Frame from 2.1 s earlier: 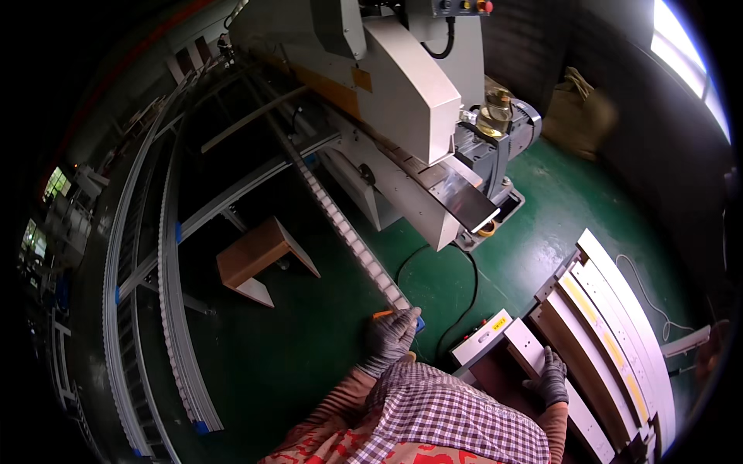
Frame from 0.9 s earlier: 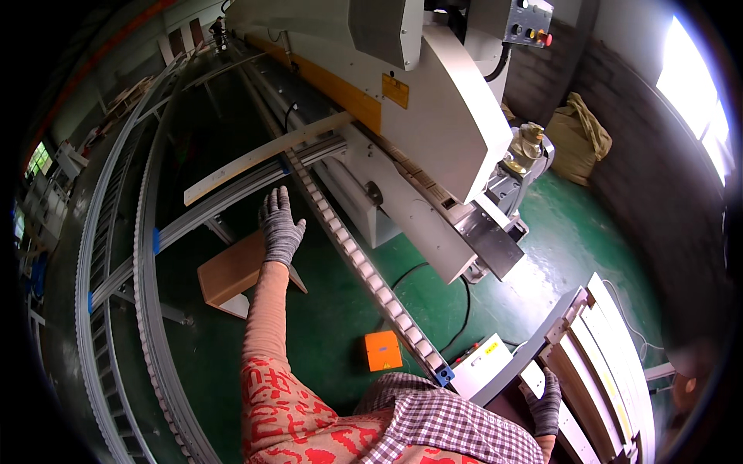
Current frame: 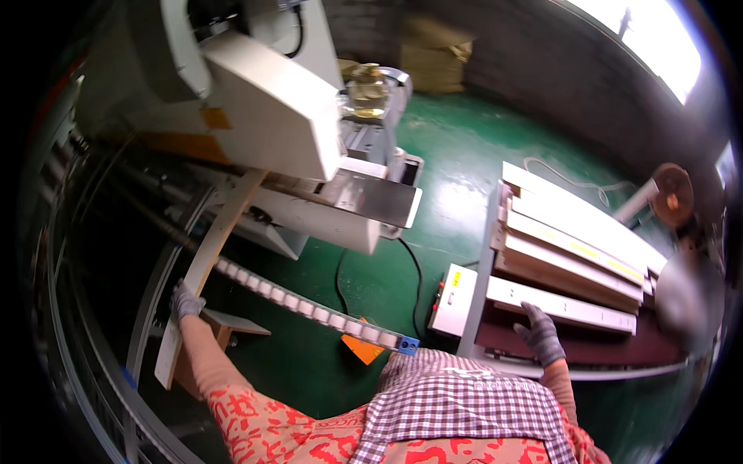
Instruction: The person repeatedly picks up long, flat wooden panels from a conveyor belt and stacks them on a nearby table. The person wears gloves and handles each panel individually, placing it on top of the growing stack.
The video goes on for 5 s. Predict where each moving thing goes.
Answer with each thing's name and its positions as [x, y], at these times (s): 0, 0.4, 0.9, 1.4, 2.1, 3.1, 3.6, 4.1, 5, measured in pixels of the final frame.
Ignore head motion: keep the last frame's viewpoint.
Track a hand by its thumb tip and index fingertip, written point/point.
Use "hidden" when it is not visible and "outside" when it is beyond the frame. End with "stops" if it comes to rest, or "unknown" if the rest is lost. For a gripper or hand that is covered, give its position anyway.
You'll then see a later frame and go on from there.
long white drilled wooden panel: [207, 255] [276, 297] [576, 317] [590, 314] [581, 313] [573, 305] stops
long white drilled wooden panel: hidden hidden hidden hidden hidden [133, 260] [133, 260] [164, 264] [260, 322]
left hand: [202, 304]/[180, 279] [252, 385]/[227, 367] [473, 341]/[479, 300] [526, 321]/[540, 283] [524, 317]/[533, 287] [403, 335]/[395, 321] [254, 296]/[221, 279] [204, 272]/[172, 254] [273, 388]/[243, 370]
right hand: [517, 328]/[524, 303] [498, 330]/[500, 307] [540, 325]/[549, 285] [592, 328]/[595, 304] [597, 326]/[598, 309] [529, 322]/[534, 299] [487, 310]/[487, 291] [488, 321]/[488, 306] [491, 325]/[491, 310]

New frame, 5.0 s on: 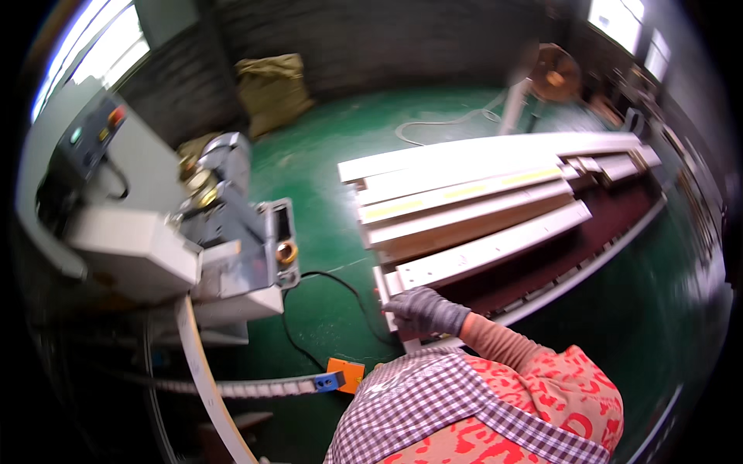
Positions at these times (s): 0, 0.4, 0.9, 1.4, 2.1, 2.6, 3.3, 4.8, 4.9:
long white drilled wooden panel: [221, 418] [393, 296] [510, 242] [491, 248] [492, 239] stops
left hand: [268, 462]/[244, 459] [338, 389]/[310, 368] [469, 281]/[460, 249] [455, 279]/[448, 248] [386, 341]/[368, 327] [344, 359]/[328, 353] [337, 357]/[325, 342] [267, 395]/[236, 395] [261, 396]/[229, 397]
right hand: [396, 323]/[389, 310] [413, 333]/[390, 290] [522, 259]/[513, 225] [530, 254]/[525, 223] [493, 267]/[490, 240] [451, 275]/[444, 260] [457, 301]/[455, 290] [421, 336]/[412, 331] [418, 337]/[410, 332]

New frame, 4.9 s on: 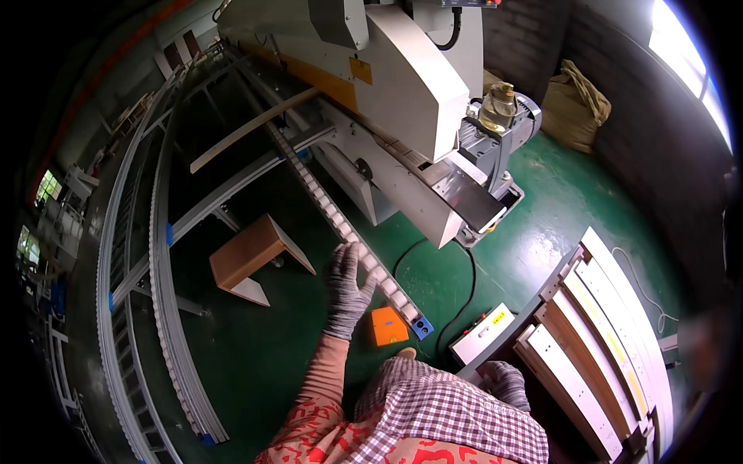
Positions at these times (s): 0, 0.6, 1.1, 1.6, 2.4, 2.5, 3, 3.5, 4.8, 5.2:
long white drilled wooden panel: [578, 389] [578, 389] [578, 389] [578, 389] [578, 389] [578, 389] [578, 389] [578, 389] [567, 400] [567, 401]
long white drilled wooden panel: [253, 124] [253, 124] [274, 153] [313, 185] [579, 382] [588, 392] [598, 407] [599, 388] [516, 424] [510, 419]
left hand: [374, 272]/[359, 244] [307, 210]/[289, 178] [289, 190]/[271, 160] [280, 218]/[272, 189] [422, 354]/[448, 315] [460, 363]/[488, 328] [562, 393]/[587, 366] [564, 379]/[591, 349] [499, 421]/[526, 399] [558, 418]/[589, 389]
right hand: [486, 380]/[487, 370] [489, 367]/[493, 353] [489, 372]/[495, 361] [486, 382]/[495, 373] [508, 388]/[540, 352] [534, 390]/[567, 363] [587, 420]/[611, 409] [572, 435]/[589, 436] [597, 458]/[614, 439] [604, 451]/[608, 443]

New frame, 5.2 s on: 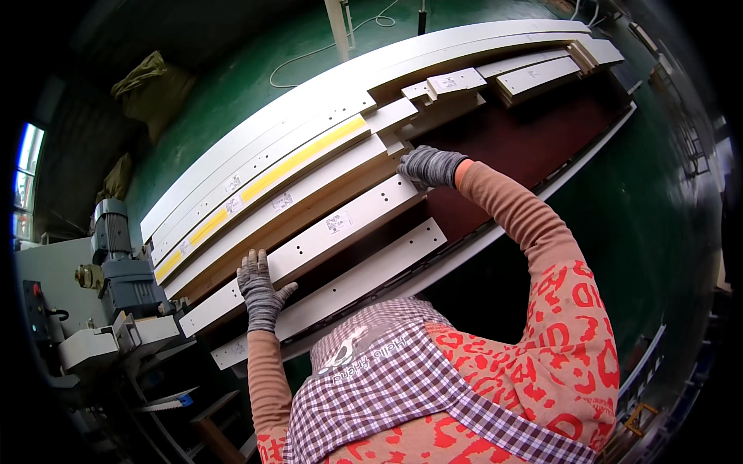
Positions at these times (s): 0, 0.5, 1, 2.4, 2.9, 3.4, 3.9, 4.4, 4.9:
long white drilled wooden panel: hidden hidden hidden [244, 290] [244, 290] [244, 290] [272, 272] [273, 282] [312, 293]
long white drilled wooden panel: [304, 249] [300, 248] [292, 257] [276, 300] [294, 295] stops
long white drilled wooden panel: hidden hidden hidden [155, 436] [150, 422] [157, 407] [148, 414] [132, 336] [195, 306]
left hand: [293, 289]/[260, 253] [285, 287]/[264, 256] [276, 291]/[256, 261] [318, 302]/[297, 269] [183, 427]/[166, 436] [204, 448]/[193, 446] [219, 449]/[201, 449] [231, 434]/[206, 432] [250, 417]/[218, 407]
right hand: [420, 182]/[409, 173] [429, 186]/[426, 150] [425, 202]/[406, 172] [386, 255]/[342, 215] [268, 320]/[238, 290] [263, 314]/[256, 280] [274, 287]/[263, 264] [254, 317]/[239, 293] [287, 335]/[272, 309]

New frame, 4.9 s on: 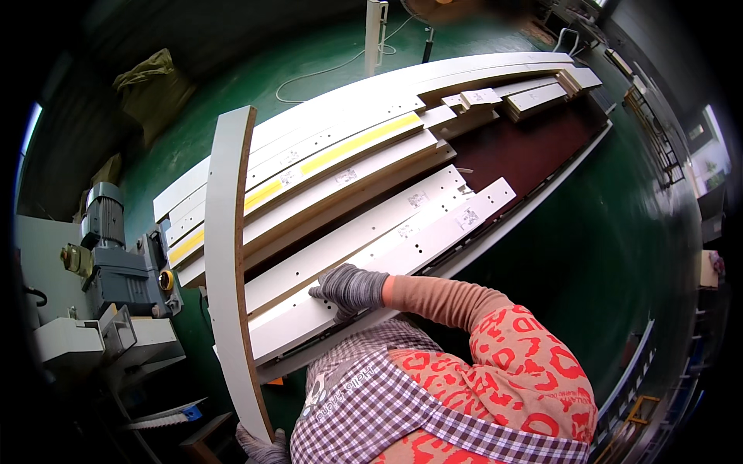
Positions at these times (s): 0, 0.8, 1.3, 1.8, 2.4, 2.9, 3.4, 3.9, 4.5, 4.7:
long white drilled wooden panel: [371, 269] [322, 158] [301, 160] stops
long white drilled wooden panel: [225, 290] [260, 268] [272, 305] [265, 357] [187, 435] [188, 413] [211, 424] [318, 358] [390, 333] [382, 320]
long white drilled wooden panel: hidden hidden [140, 450] [140, 450] [140, 455] [144, 415] [170, 415] [242, 314] [317, 248] [331, 247]
left hand: [278, 431]/[238, 420] [297, 414]/[260, 405] [301, 416]/[268, 413] [299, 418]/[268, 419] [158, 439]/[133, 437] [178, 448]/[160, 443] outside/[167, 462] [229, 386]/[196, 355] [283, 300]/[262, 257] [295, 297]/[278, 252]
right hand: [341, 317]/[322, 292] [304, 191]/[286, 170] [344, 254]/[319, 230] [347, 265]/[329, 244] [220, 396]/[188, 383] [228, 417]/[197, 405] [245, 418]/[212, 420] [317, 373]/[283, 367] [380, 337]/[355, 322] [390, 329]/[356, 304]

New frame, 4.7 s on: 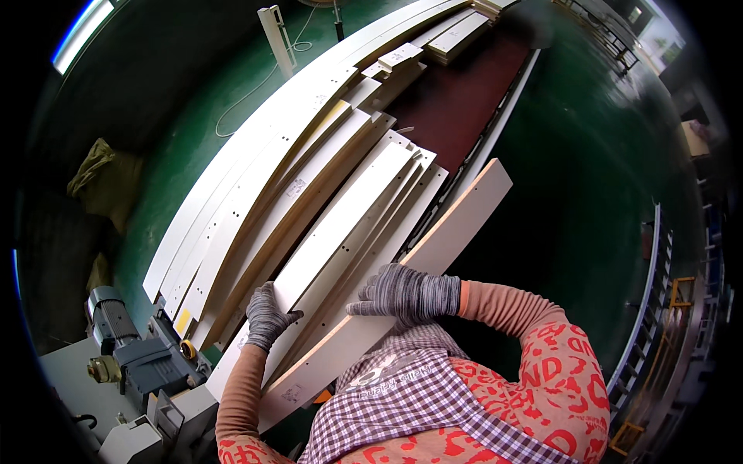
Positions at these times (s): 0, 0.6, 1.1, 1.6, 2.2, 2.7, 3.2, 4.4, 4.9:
long white drilled wooden panel: [377, 311] [324, 246] [309, 255] [352, 289] [352, 301] [324, 317] [301, 346] [301, 346] hidden
long white drilled wooden panel: hidden hidden hidden hidden outside outside outside [326, 342] [350, 289]
left hand: [299, 317]/[268, 283] [272, 304]/[265, 284] [286, 328]/[258, 291] [321, 377]/[286, 337] [344, 356]/[315, 328] [305, 367]/[273, 365] outside [309, 402]/[279, 390] [277, 353]/[246, 354]
right hand: [393, 315]/[351, 304] [337, 263]/[298, 253] [335, 252]/[293, 245] [376, 292]/[331, 279] [385, 279]/[364, 271] [388, 273]/[353, 258] [308, 305]/[273, 287] [350, 332]/[311, 310] [373, 233]/[358, 200]

